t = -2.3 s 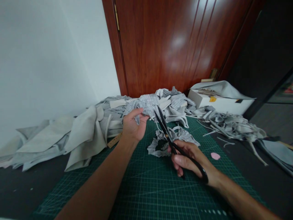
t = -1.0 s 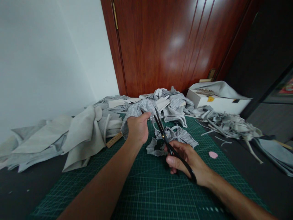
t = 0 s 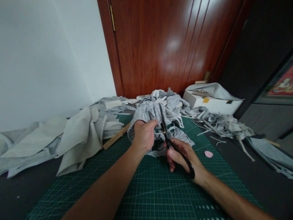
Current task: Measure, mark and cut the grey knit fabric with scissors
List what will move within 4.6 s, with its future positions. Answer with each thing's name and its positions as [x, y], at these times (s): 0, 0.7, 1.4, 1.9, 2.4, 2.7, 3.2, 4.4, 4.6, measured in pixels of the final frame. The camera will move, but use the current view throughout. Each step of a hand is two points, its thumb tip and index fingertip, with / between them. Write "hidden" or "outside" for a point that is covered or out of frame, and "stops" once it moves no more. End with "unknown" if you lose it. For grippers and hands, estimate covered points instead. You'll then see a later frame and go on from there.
grey knit fabric piece: [145, 115] [145, 114] [144, 114] [145, 114] [148, 117] [148, 118] [149, 117] [141, 115] [141, 110]
left hand: [162, 119]/[156, 113] [160, 120]/[156, 116] [162, 118]/[156, 117] [161, 120]/[156, 119] [164, 125]/[161, 124] [163, 126]/[159, 130] [148, 115]/[143, 113] [150, 121]/[146, 108] [144, 120]/[139, 101]
right hand: [166, 151]/[166, 150] [162, 154]/[166, 151] [161, 153]/[165, 152] [161, 151]/[166, 152] [164, 148]/[168, 150] [163, 147]/[167, 151] [160, 155]/[164, 153] [159, 160]/[164, 154] [162, 163]/[163, 157]

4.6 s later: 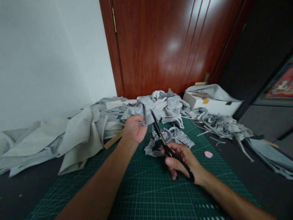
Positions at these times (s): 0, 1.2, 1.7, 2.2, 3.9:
grey knit fabric piece: [142, 110] [148, 114] hidden hidden [146, 122]
left hand: [145, 120]/[141, 102] [154, 125]/[147, 118] unknown
right hand: [163, 162]/[163, 157] [161, 164]/[163, 154] [162, 162]/[163, 155] [165, 155]/[164, 151] [164, 148]/[165, 159]

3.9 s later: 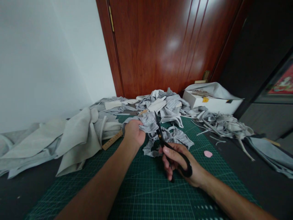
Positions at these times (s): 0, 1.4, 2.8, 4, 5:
grey knit fabric piece: [144, 122] [142, 112] [139, 110] [144, 113] [147, 116]
left hand: [144, 122]/[140, 115] [154, 119]/[148, 104] [153, 120]/[148, 107] [156, 126]/[153, 121] [163, 130]/[161, 127]
right hand: [162, 149]/[163, 160] [166, 156]/[163, 153] [157, 160]/[162, 156] [158, 156]/[162, 154] [162, 154]/[165, 152]

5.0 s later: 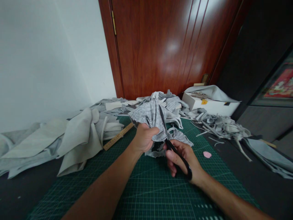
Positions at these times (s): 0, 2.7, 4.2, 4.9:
black scissors: [168, 142] [165, 153] [170, 141] [172, 140]
grey knit fabric piece: [149, 116] [149, 127] [150, 119] [153, 119]
left hand: [165, 130]/[163, 127] [149, 114]/[148, 109] [157, 124]/[161, 114] [162, 126]/[163, 117]
right hand: [164, 153]/[166, 152] [160, 163]/[161, 160] [168, 151]/[163, 151] [171, 146]/[167, 153]

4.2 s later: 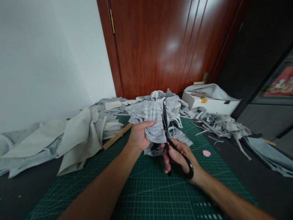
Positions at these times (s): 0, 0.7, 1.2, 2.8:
left hand: [156, 123]/[160, 113] [160, 125]/[162, 116] [161, 125]/[160, 113] [152, 118]/[154, 106]
right hand: [167, 150]/[162, 150] [169, 145]/[166, 152] [169, 143]/[169, 155] [160, 161]/[163, 156]

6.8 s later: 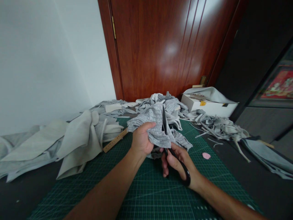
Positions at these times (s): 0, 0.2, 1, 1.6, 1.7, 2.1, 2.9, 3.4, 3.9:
black scissors: [168, 143] [170, 142] [170, 141] [171, 140] [171, 140] [171, 140] [174, 137] [188, 126] [200, 118]
grey knit fabric piece: [153, 123] [154, 123] [154, 124] [155, 125] [155, 125] [154, 125] [152, 125] [169, 144] [166, 138]
left hand: [158, 124]/[155, 117] [160, 124]/[156, 118] [160, 125]/[155, 115] [160, 128]/[154, 120] [159, 128]/[155, 121] [160, 128]/[156, 124] [159, 126]/[157, 115] [173, 154]/[172, 132] [158, 128]/[158, 123]
right hand: [166, 156]/[163, 156] [168, 154]/[164, 156] [162, 152]/[162, 151] [162, 152]/[168, 152] [162, 151]/[168, 151] [162, 150]/[167, 150] [165, 145]/[169, 146] [184, 129]/[182, 135] [187, 128]/[191, 124]

